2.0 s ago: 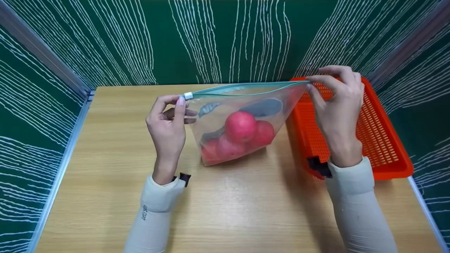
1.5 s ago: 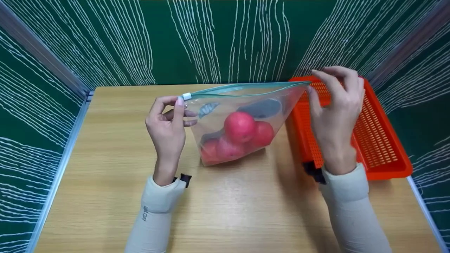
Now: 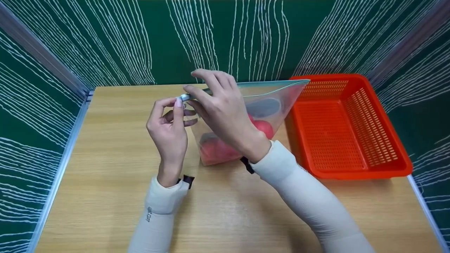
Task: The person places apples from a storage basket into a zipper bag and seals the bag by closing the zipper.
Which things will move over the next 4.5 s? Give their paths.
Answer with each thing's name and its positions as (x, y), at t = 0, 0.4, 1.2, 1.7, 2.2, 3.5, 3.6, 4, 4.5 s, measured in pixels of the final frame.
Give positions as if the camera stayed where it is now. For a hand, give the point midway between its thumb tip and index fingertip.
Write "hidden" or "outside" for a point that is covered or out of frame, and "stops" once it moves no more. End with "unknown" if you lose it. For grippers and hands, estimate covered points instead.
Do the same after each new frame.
clear zipper bag of apples: (243, 123) (242, 123) (236, 124) (237, 124) (234, 123) (232, 123) (232, 124) (232, 124) (233, 128)
left hand: (191, 99) (191, 101) (190, 100) (188, 100) (184, 101) (181, 102) stops
right hand: (195, 91) (194, 94) (216, 86) (233, 84) (256, 80) (297, 76) (298, 76) (303, 77) (307, 86)

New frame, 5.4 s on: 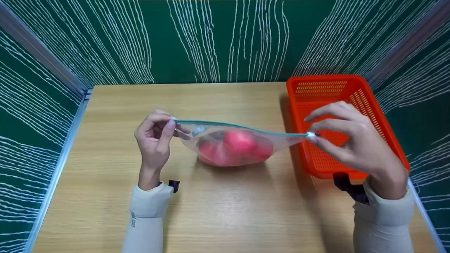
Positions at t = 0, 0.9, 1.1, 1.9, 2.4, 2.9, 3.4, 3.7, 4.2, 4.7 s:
clear zipper bag of apples: (236, 143) (239, 204) (239, 204) (240, 205) (240, 204) (237, 190) (235, 179) (233, 172) (230, 163) (229, 158)
left hand: (184, 119) (207, 145) (217, 146) (213, 156) (209, 153) (208, 140) (206, 128) (205, 122) (203, 114) (205, 109)
right hand: (318, 138) (292, 176) (281, 164) (269, 148) (268, 149) (273, 137) (272, 129) (271, 123) (268, 117) (268, 110)

